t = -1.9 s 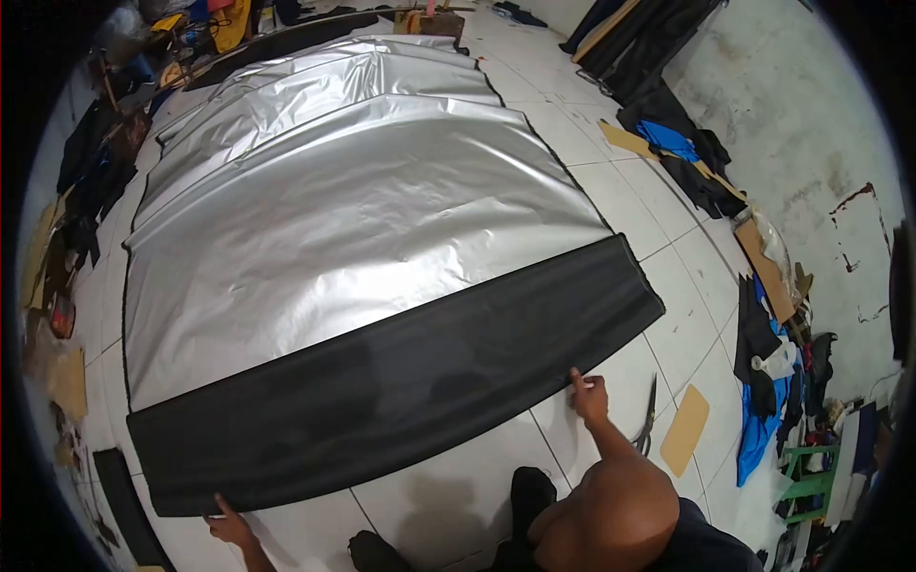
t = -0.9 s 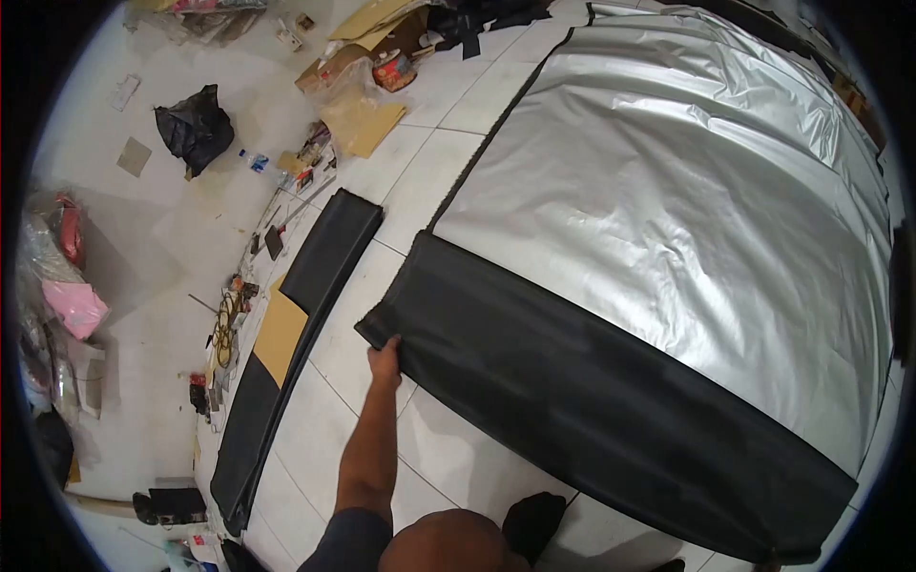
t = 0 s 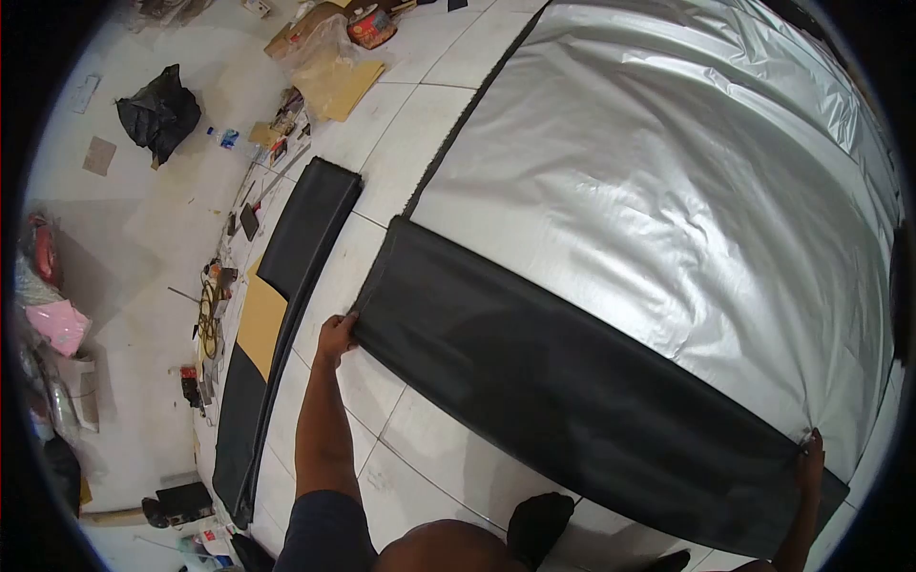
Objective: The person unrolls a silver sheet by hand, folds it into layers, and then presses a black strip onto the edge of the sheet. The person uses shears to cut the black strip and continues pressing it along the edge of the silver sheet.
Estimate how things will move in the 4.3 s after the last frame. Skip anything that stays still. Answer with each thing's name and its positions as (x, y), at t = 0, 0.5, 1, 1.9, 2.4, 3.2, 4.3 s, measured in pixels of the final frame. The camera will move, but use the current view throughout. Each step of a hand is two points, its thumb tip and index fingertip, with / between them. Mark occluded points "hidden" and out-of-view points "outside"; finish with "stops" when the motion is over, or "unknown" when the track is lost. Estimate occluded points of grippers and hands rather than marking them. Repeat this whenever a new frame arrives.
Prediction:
large silver sheet with black backing: (651, 250) (655, 259) (698, 268) (798, 368) (821, 385) (776, 332) (815, 318)
left hand: (355, 313)/(355, 323) (343, 321)/(341, 334) (391, 367)/(400, 360) (555, 430)/(542, 394) (597, 454)/(596, 410) (412, 376)/(423, 371) (586, 425)/(589, 382)
right hand: (806, 456)/(808, 445) (801, 470)/(810, 456) (794, 476)/(808, 457) (715, 540)/(741, 520) (784, 549)/(792, 552) (767, 568)/(763, 561) (748, 522)/(771, 508)

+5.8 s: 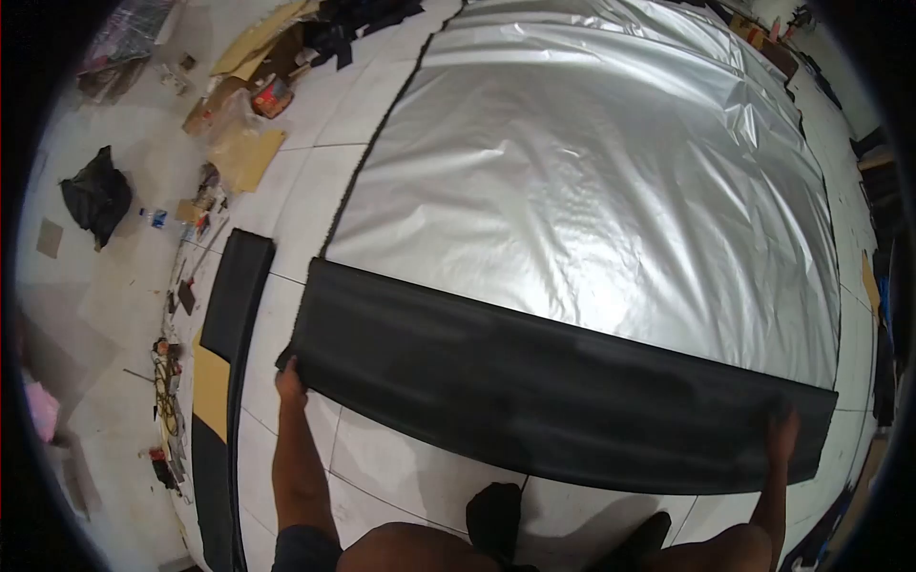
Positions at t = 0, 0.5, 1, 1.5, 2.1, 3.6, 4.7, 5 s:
large silver sheet with black backing: (587, 243) (572, 271) (604, 274) (683, 313) (714, 345) (665, 245) (631, 274) (605, 265)
left hand: (293, 357)/(295, 359) (290, 354)/(293, 365) (290, 371)/(274, 386) (356, 430)/(366, 423) (290, 387)/(294, 381) (378, 371)/(359, 372) (290, 376)/(296, 375) (285, 375)/(288, 375)
right hand: (773, 421)/(791, 406) (749, 388)/(749, 376) (764, 447)/(779, 433) (757, 507)/(747, 510) (818, 492)/(811, 493) (732, 481)/(726, 487) (756, 461)/(775, 447) (738, 415)/(744, 399)

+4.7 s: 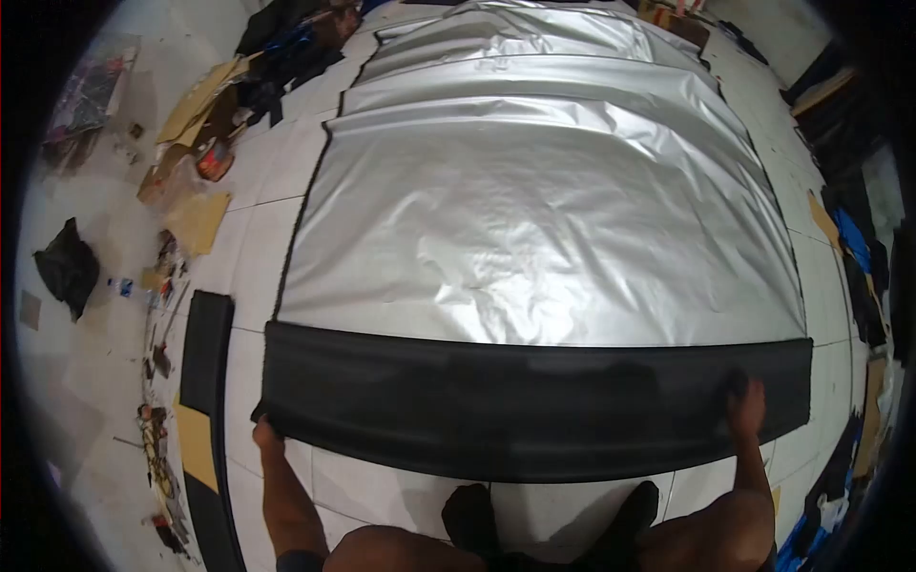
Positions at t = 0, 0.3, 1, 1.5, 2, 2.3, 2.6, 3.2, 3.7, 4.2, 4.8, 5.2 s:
large silver sheet with black backing: (544, 250) (518, 249) (513, 248) (572, 258) (608, 251) (641, 241) (647, 228) (639, 205) (600, 207) (519, 233) (518, 232) (503, 234)
left hand: (264, 412)/(270, 412) (260, 412)/(263, 413) (328, 452)/(335, 445) (303, 452)/(305, 448) (303, 346)/(275, 339) (434, 438)/(405, 405) (440, 424)/(410, 389) (435, 395)/(411, 363) (328, 375)/(337, 378) (316, 432)/(319, 427) (260, 417)/(262, 419) (263, 420)/(255, 426)
right hand: (735, 397)/(750, 378) (697, 357)/(698, 340) (737, 447)/(747, 449) (791, 438)/(780, 437) (782, 368)/(793, 360) (699, 434)/(723, 410) (694, 417)/(718, 390) (694, 387)/(714, 358) (741, 393)/(732, 403) (747, 423)/(740, 425) (712, 361)/(718, 336) (708, 366)/(711, 350)

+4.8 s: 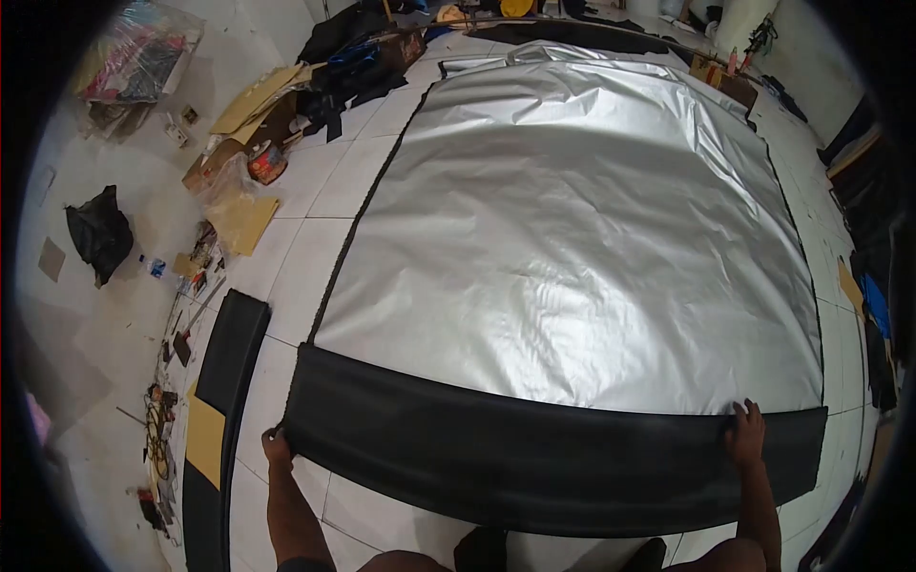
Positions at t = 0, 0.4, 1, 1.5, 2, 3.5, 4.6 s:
large silver sheet with black backing: (572, 293) (559, 294) (612, 318) (629, 351) (642, 309) (657, 304) (693, 339)
left hand: (280, 429)/(281, 431) (282, 433)/(273, 437) (351, 477)/(360, 469) (287, 467)/(287, 459) (411, 432)/(386, 409) (390, 418)/(371, 404) (626, 422)/(627, 415)
right hand: (734, 431)/(743, 408) (729, 436)/(734, 421) (757, 514)/(748, 517) (806, 514)/(800, 514) (753, 470)/(765, 460) (762, 509)/(753, 517) (807, 486)/(800, 499)

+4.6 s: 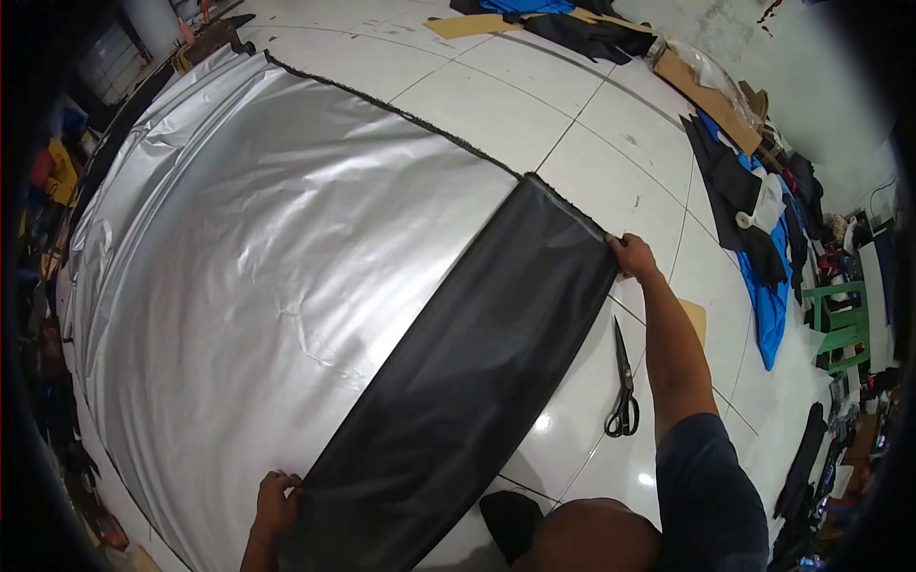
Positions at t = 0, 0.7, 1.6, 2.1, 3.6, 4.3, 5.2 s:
large silver sheet with black backing: (308, 315) (251, 405) (249, 438) (257, 411) (235, 373) (233, 423) (240, 432)
left hand: (301, 494)/(297, 487) outside outside outside outside outside outside
right hand: (607, 236)/(620, 247) (542, 412)/(546, 399) (610, 315)/(596, 307) (501, 288)/(517, 254) (488, 392)/(501, 396) (529, 348)/(547, 336) (388, 401)/(361, 382)

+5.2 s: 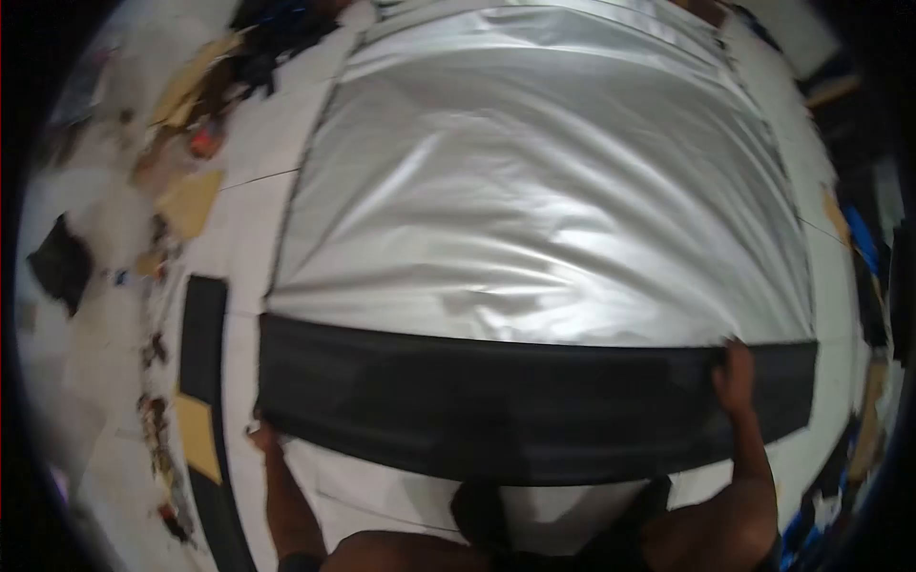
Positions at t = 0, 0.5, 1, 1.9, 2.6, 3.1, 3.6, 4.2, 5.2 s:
large silver sheet with black backing: (537, 243) (564, 244) (601, 264) (627, 246) (658, 225) (620, 223) (552, 236) (561, 253) (607, 259)
left hand: (261, 410)/(251, 419) (336, 449)/(347, 441) (297, 452)/(301, 445) (417, 434)/(384, 403) (360, 394)/(327, 382) (323, 404)/(332, 405) (270, 411)/(279, 410) (252, 408)/(253, 408) (299, 445)/(306, 440)
right hand: (721, 371)/(730, 346) (752, 452)/(743, 455) (785, 459)/(779, 453) (698, 445)/(725, 419) (741, 424)/(750, 427) (755, 425)/(750, 424) (762, 409)/(786, 395) (721, 372)/(724, 353) (790, 454)/(781, 452)

